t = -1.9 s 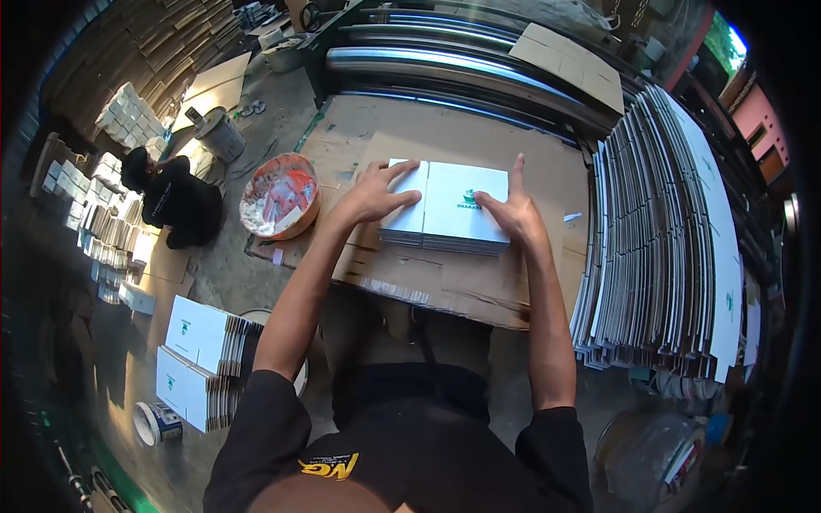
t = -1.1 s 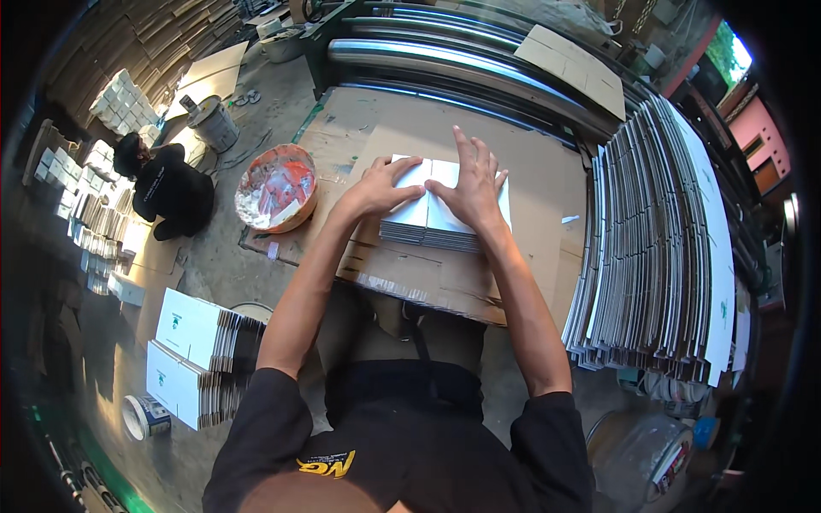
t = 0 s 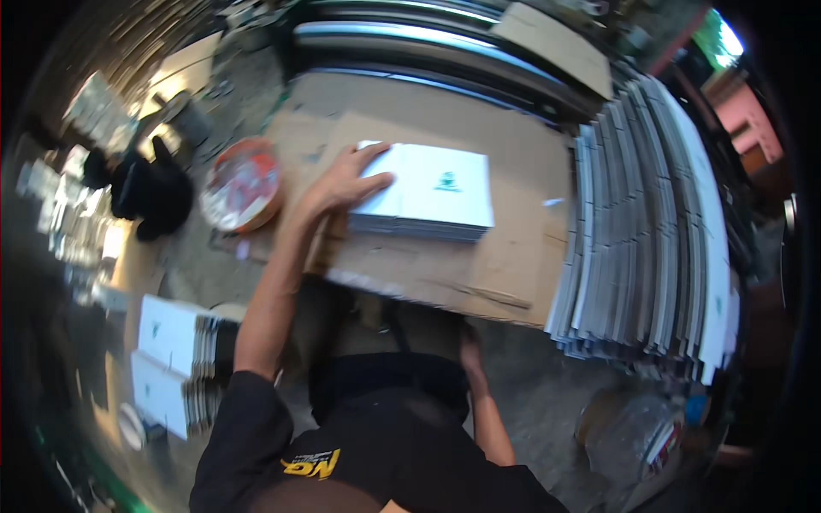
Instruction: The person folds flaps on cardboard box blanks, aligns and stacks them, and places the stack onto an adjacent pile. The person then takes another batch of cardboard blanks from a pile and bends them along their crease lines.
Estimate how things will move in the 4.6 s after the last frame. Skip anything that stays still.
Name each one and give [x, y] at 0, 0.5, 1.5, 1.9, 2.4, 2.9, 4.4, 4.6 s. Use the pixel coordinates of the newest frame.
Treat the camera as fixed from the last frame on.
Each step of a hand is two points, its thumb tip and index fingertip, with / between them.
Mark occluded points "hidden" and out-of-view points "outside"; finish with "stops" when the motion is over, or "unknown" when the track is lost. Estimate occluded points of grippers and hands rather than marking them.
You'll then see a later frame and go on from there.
stack of folded white cardboard boxes: [423, 189] [401, 192] [408, 174] [409, 171] [411, 173] [401, 296] [272, 334] [217, 355]
left hand: [384, 179]/[375, 146] [366, 182]/[349, 131] [373, 204]/[330, 132] [374, 202]/[331, 129] [378, 204]/[332, 130] [359, 289]/[389, 251] [270, 365]/[200, 318] [199, 404]/[151, 358]
right hand: [456, 326]/[458, 320] [436, 348]/[430, 321] [439, 202]/[475, 139] [433, 199]/[484, 141] [435, 196]/[489, 139] [434, 291]/[443, 153] [302, 354]/[300, 266] [240, 359]/[231, 272]

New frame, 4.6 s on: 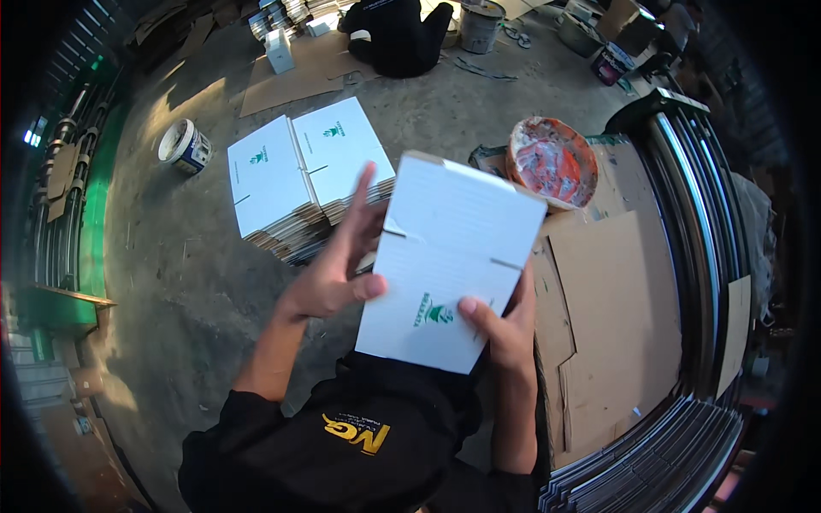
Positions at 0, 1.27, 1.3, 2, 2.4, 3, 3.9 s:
stack of folded white cardboard boxes: [446, 263] [349, 149] [348, 149] [348, 145] [348, 147] [338, 145] [342, 143]
left hand: [391, 282]/[364, 163] [251, 190]/[262, 189] [250, 189]/[261, 189] [231, 182]/[250, 179] [224, 188]/[251, 187] [225, 180]/[221, 174] [344, 213]/[300, 163]
right hand: [464, 296]/[516, 223] [362, 134]/[397, 110] [361, 134]/[398, 108] [360, 107]/[394, 112] [355, 111]/[365, 119] [344, 128]/[372, 108] [351, 136]/[376, 114]

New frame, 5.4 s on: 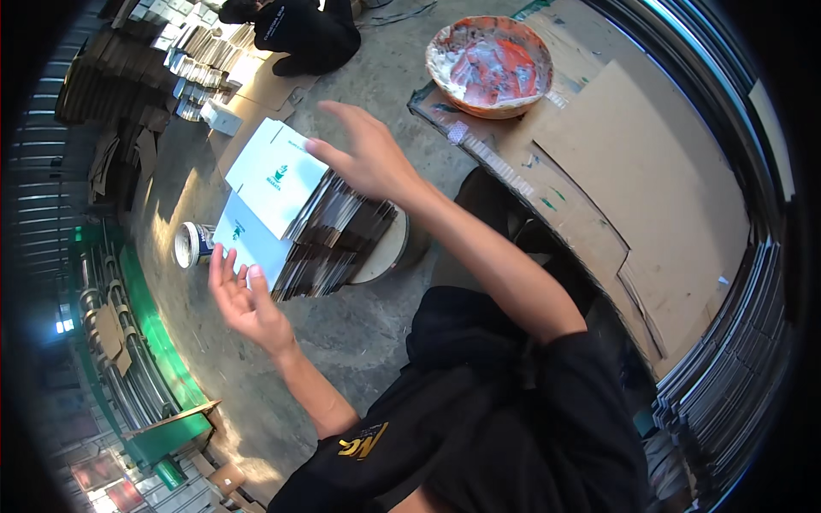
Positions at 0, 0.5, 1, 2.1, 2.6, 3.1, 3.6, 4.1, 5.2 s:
left hand: [255, 266]/[222, 248] [588, 252]/[603, 241] [657, 211]/[672, 203] unknown
right hand: [315, 148]/[330, 112] [568, 362]/[565, 374] [631, 466]/[650, 465] unknown

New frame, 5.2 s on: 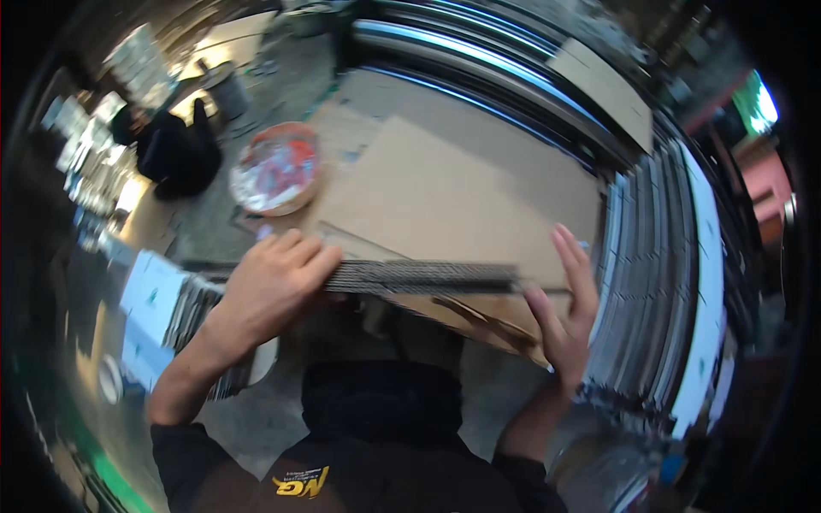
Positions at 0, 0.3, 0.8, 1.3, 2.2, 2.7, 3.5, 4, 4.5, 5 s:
batch of long flat cardboard blanks: [372, 276] [396, 251] [352, 245] [343, 236] [352, 232] [336, 224] [332, 227] [332, 222] stops
left hand: [330, 301]/[334, 264] [381, 269]/[399, 220] [226, 253]/[207, 225] [207, 247]/[209, 252] [384, 218]/[392, 186] [380, 193]/[384, 176] [392, 190]/[392, 178] stops
right hand: [533, 298]/[564, 237] [515, 238]/[539, 202] [487, 221]/[487, 203] [459, 239]/[455, 196] [449, 211]/[448, 175] [444, 186]/[441, 151] [409, 205]/[410, 186] [414, 201]/[413, 184] [410, 214]/[418, 192] [414, 209]/[421, 181]

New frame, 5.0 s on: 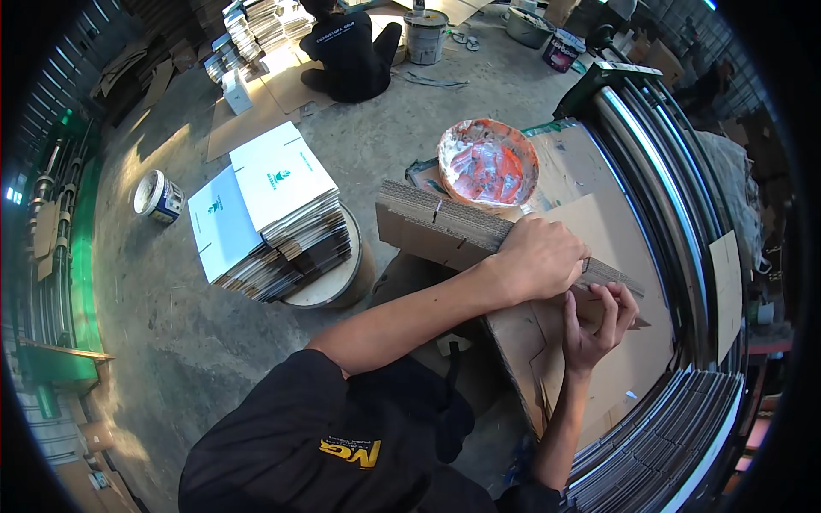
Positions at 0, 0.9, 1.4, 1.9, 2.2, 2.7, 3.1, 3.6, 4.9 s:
batch of long flat cardboard blanks: [508, 249] [513, 248] [516, 245] [517, 244] [519, 244] [528, 250] [529, 253] [532, 250] [539, 251]
right hand: [573, 293]/[600, 281] [582, 297]/[606, 280] [585, 300]/[609, 285] [584, 304]/[612, 291] [590, 302]/[617, 286] [592, 306]/[618, 292] [586, 309]/[620, 291] [588, 313]/[620, 296] [594, 308]/[630, 290]

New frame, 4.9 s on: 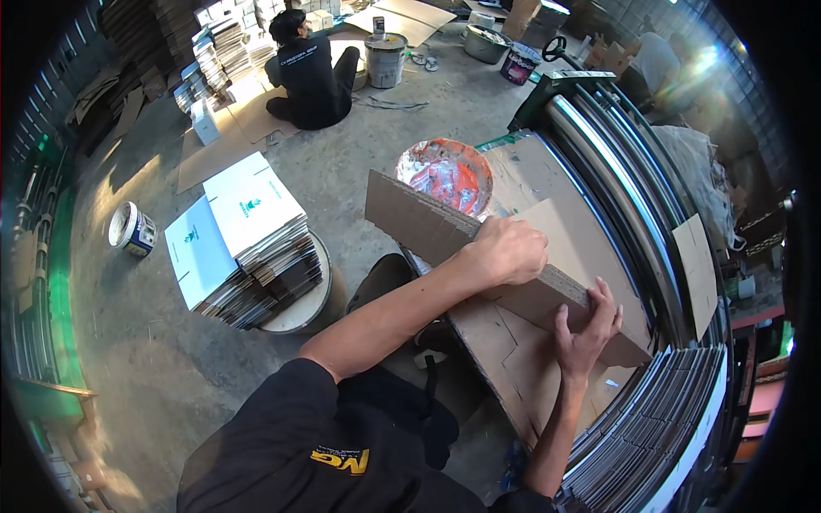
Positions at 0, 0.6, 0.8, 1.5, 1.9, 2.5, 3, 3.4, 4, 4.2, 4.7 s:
batch of long flat cardboard blanks: [500, 259] [521, 278] [533, 252] [571, 234] [577, 241] [587, 250] stops
batch of long flat cardboard blanks: [695, 442] [695, 442] [695, 442] [695, 442] [695, 442] [695, 442] [675, 461] [679, 470] [688, 477] [692, 486] [600, 370]
left hand: [538, 252]/[526, 253] [513, 303]/[543, 284] [444, 330]/[465, 322] [403, 312]/[411, 311] [463, 327]/[474, 325] outside outside/[679, 457] outside/[690, 456] outside/[707, 453] outside/[725, 456] [553, 446]/[620, 422]
right hand: [560, 307]/[593, 285] [551, 304]/[587, 291] [578, 298]/[613, 286] [590, 239]/[605, 246] [598, 234]/[613, 239] unknown

